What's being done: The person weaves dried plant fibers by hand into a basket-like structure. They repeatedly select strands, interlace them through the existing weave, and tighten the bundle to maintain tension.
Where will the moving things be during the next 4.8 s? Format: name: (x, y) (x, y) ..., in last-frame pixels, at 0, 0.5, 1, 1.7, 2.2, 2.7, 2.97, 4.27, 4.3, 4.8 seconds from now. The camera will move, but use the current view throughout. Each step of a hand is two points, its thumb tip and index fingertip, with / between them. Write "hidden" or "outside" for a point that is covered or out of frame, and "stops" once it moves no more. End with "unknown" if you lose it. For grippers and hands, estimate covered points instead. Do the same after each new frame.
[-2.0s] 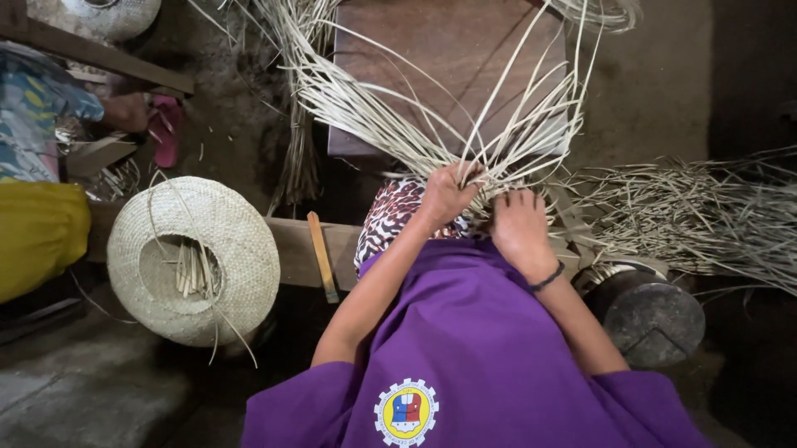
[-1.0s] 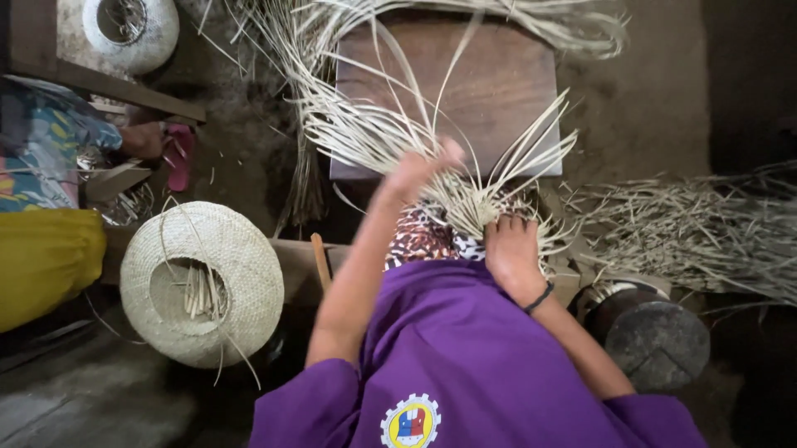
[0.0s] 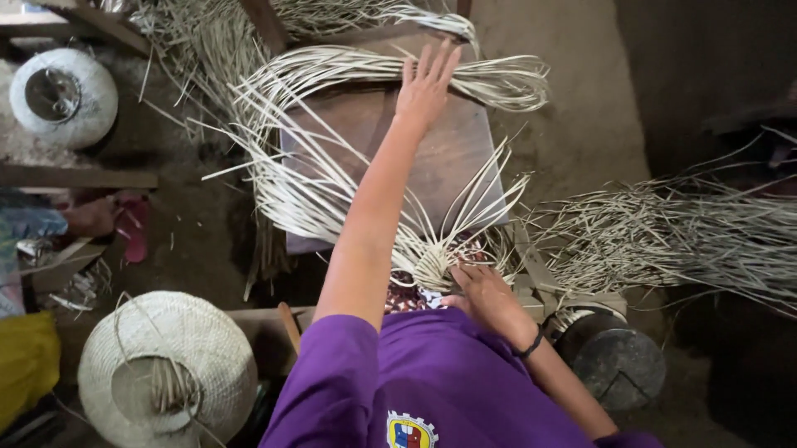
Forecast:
partly woven fiber piece with long loose ends: (433, 263) (452, 267) stops
tied bundle of pale fibers: (426, 75) (417, 116) (415, 120) (416, 118) (416, 117) (415, 116) (416, 116) (432, 87) (416, 70) (416, 70)
single pale fiber strand: hidden hidden hidden (509, 174) (517, 182) (507, 169) (509, 159) (730, 165) (684, 152) (441, 134)
left hand: (437, 92)/(454, 51) (415, 133)/(419, 113) (412, 134)/(413, 107) (412, 132)/(414, 106) (415, 129)/(414, 118) (412, 129)/(413, 109) (412, 128)/(413, 106) (434, 101)/(448, 82) (449, 113)/(461, 93) (447, 198)/(449, 193)
right hand: (443, 302)/(451, 266) (540, 183)/(536, 185) (520, 170)/(522, 162) (518, 177)/(516, 180) (519, 178)/(522, 170) (504, 171)/(508, 171) (509, 163)/(512, 165) (685, 185)/(665, 174) (636, 193)/(619, 182) (500, 209)/(497, 208)

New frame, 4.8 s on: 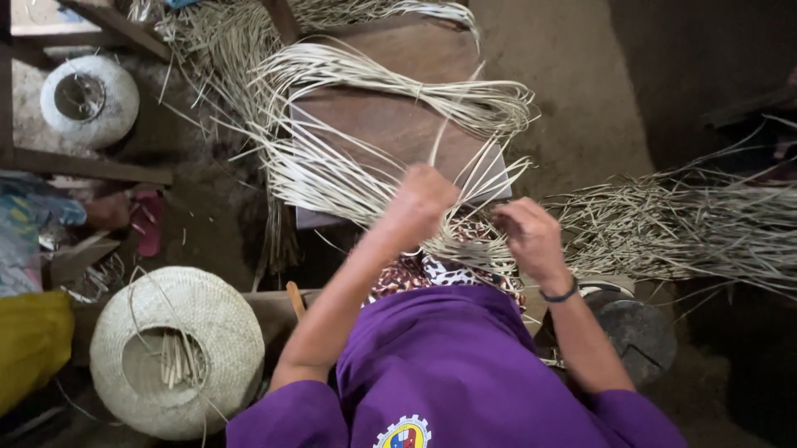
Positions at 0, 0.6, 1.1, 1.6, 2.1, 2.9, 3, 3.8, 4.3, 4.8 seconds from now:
partly woven fiber piece with long loose ends: (448, 239) (448, 239) (448, 239) (448, 239) (448, 239) (403, 227) (402, 223) (401, 226) (378, 243) (358, 251)
single pale fiber strand: (438, 143) (435, 134) (526, 172) (485, 191) (345, 223) (382, 260) (382, 259) (315, 308) (290, 312) (285, 315)
left hand: (445, 205)/(447, 200) (116, 167)/(124, 179) (499, 196)/(503, 185) (472, 198)/(478, 196) (236, 249)/(236, 254) (409, 224)/(408, 225) (406, 222)/(405, 222) (408, 229)/(410, 230) (403, 229)/(405, 229) (396, 229)/(394, 246)
right hand: (497, 215)/(494, 214) (727, 177)/(729, 186) (516, 175)/(518, 176) (479, 192)/(479, 185) (457, 194)/(459, 194) (429, 201)/(434, 199) (454, 176)/(455, 178) (441, 226)/(439, 192) (424, 231)/(401, 221) (457, 81)/(440, 101)

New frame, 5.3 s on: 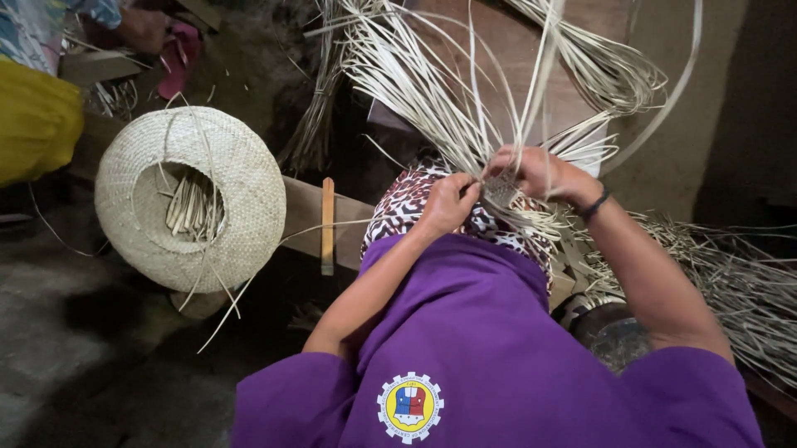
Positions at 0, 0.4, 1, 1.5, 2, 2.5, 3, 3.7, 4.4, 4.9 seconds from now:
single pale fiber strand: (324, 227) (325, 224) (326, 230) (333, 210) (344, 209) (346, 214) (351, 213) (353, 212) (357, 208) (351, 206)
left hand: (478, 186)/(477, 183) (478, 186)/(476, 187) (467, 186)/(470, 178) (476, 186)/(474, 184) (479, 183)/(484, 181) (475, 181)/(478, 183) (477, 184)/(481, 193) (482, 181)/(484, 185) (491, 185)/(478, 193) (499, 177)/(485, 190)
right hand: (516, 182)/(490, 174) (483, 186)/(487, 177) (475, 177)/(483, 174) (472, 174)/(483, 170) (492, 183)/(490, 175) (496, 185)/(482, 181) (491, 180)/(490, 178) (501, 183)/(496, 185) (503, 180)/(500, 179) (504, 176)/(499, 167)

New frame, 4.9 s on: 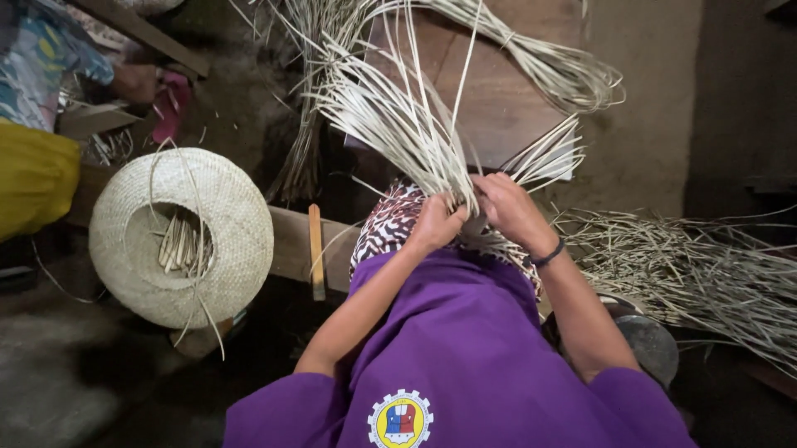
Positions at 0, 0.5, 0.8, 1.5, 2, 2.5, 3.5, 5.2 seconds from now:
partly woven fiber piece with long loose ends: (472, 214) (476, 219) (472, 213) (484, 220) (483, 222) (503, 211) (546, 187) (546, 187)
tied bundle of pale fibers: (508, 39) (508, 39) (508, 39) (508, 39) (508, 39) (508, 39) (519, 77) (515, 67)
left hand: (472, 199)/(461, 212) (476, 203)/(473, 203) (466, 196)/(462, 203) (472, 195)/(468, 206) (480, 189)/(465, 203) outside (526, 116)/(527, 89) (509, 106)/(522, 85)
right hand: (475, 197)/(470, 190) (482, 196)/(473, 191) (463, 230)/(470, 202) outside (475, 241)/(498, 228) (493, 234)/(499, 242) (594, 166)/(596, 159) outside

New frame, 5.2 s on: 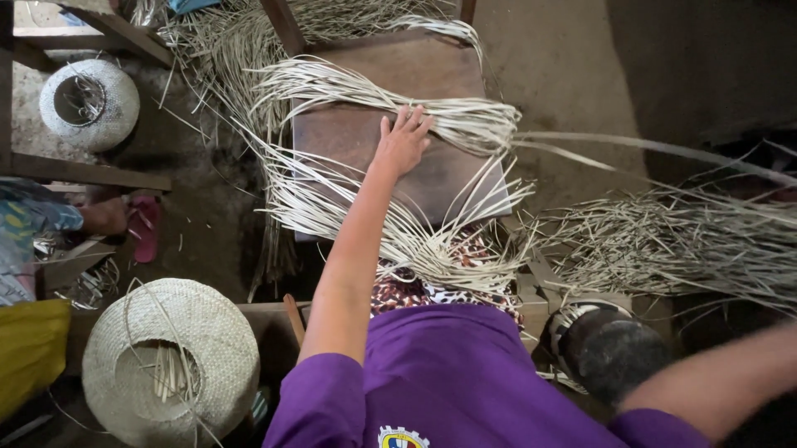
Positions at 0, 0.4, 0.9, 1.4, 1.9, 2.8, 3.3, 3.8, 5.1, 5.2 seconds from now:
partly woven fiber piece with long loose ends: (433, 259) (433, 259) (433, 259) (433, 259) (433, 259) (400, 229) (396, 227) (406, 222) (380, 236) (373, 240)
tied bundle of pale fibers: (417, 109) (385, 72) stops
single pale fiber strand: (635, 143) (585, 157) (584, 221) (532, 224) (448, 224) (430, 223) (425, 215) (503, 145) hidden hidden
left hand: (429, 142)/(434, 119) (522, 204)/(525, 192) (533, 247)/(538, 246) (525, 275)/(527, 287) (95, 279)/(75, 250) (395, 219)/(394, 220) (389, 223)/(391, 226) (389, 224)/(391, 223) (389, 223)/(391, 228) (383, 224)/(384, 240)
right hand: outside/(785, 194) (531, 197)/(528, 199) (540, 241)/(569, 231) (544, 258)/(541, 253) (601, 213)/(596, 217) (402, 206)/(407, 203) (401, 206)/(408, 203) unknown

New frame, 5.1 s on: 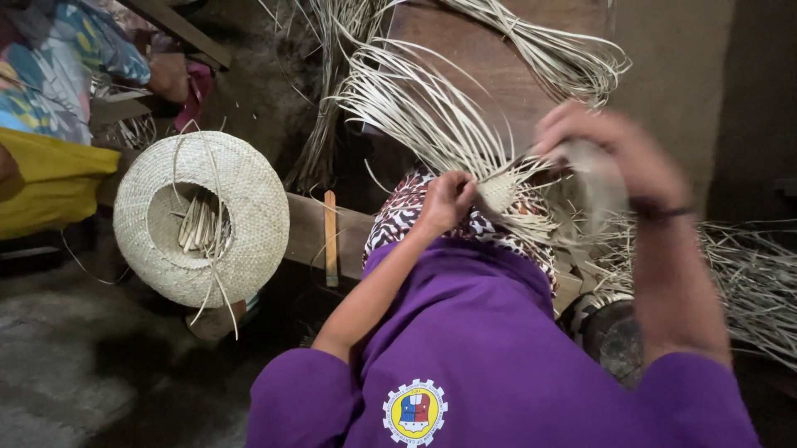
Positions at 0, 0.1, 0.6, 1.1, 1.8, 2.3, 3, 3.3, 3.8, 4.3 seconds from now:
left hand: (475, 187)/(474, 192) (468, 186)/(466, 202) (473, 188)/(472, 187) (475, 187)/(474, 188) (465, 189)/(469, 179) (477, 185)/(479, 179) stops
right hand: (560, 165)/(543, 157) (685, 73)/(634, 93) (504, 174)/(503, 167) (490, 191)/(496, 181) (472, 178)/(491, 178) (475, 175)/(493, 174) (490, 179)/(480, 171) (481, 176)/(484, 172) (490, 174)/(494, 174) (501, 178)/(498, 177)

